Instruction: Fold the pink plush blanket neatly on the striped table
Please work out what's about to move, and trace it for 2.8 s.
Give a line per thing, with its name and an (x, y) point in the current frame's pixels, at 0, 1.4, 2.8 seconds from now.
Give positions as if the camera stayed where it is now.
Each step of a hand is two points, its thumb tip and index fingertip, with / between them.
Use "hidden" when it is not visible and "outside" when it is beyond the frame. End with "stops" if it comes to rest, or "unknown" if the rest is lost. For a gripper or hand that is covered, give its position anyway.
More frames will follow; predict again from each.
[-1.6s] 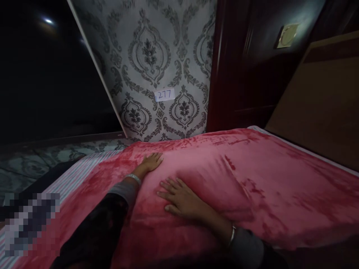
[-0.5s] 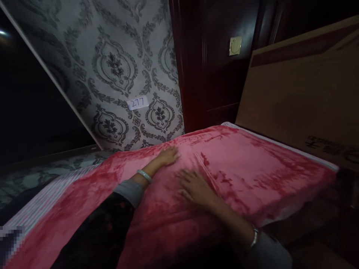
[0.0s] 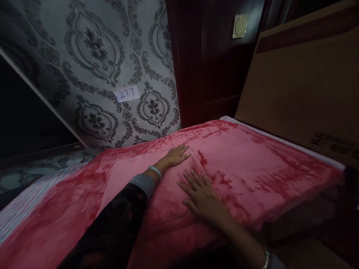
small folded pink plush blanket: (165, 194) (160, 193) (171, 215)
left hand: (190, 155)/(189, 147) (153, 191)/(155, 175) outside/(117, 226)
right hand: (183, 200)/(177, 183) (185, 202)/(180, 186) (225, 171)/(225, 166)

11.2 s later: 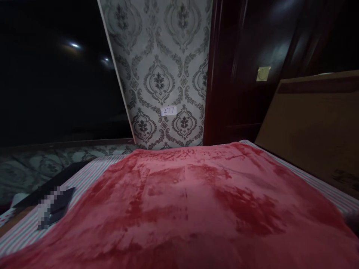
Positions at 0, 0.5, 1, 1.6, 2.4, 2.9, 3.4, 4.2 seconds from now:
large pink plush blanket: hidden (192, 190) (185, 186) (179, 179) (182, 181) (186, 182) (187, 185) hidden

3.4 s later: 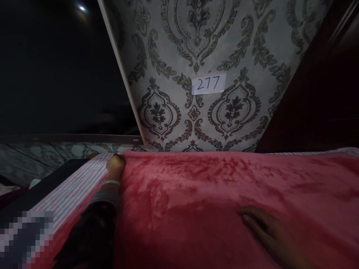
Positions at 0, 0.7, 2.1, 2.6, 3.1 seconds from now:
large pink plush blanket: (224, 213) hidden (222, 192) (225, 196) (219, 195)
right hand: (243, 215)/(237, 214) (240, 211)/(230, 209) outside outside outside

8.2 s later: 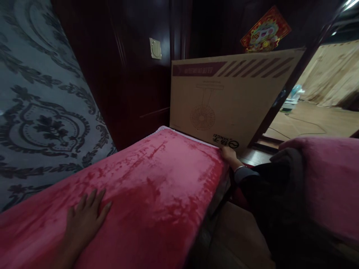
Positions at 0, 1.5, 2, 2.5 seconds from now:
large pink plush blanket: (115, 209) outside outside outside
left hand: (105, 204)/(102, 191) outside unknown

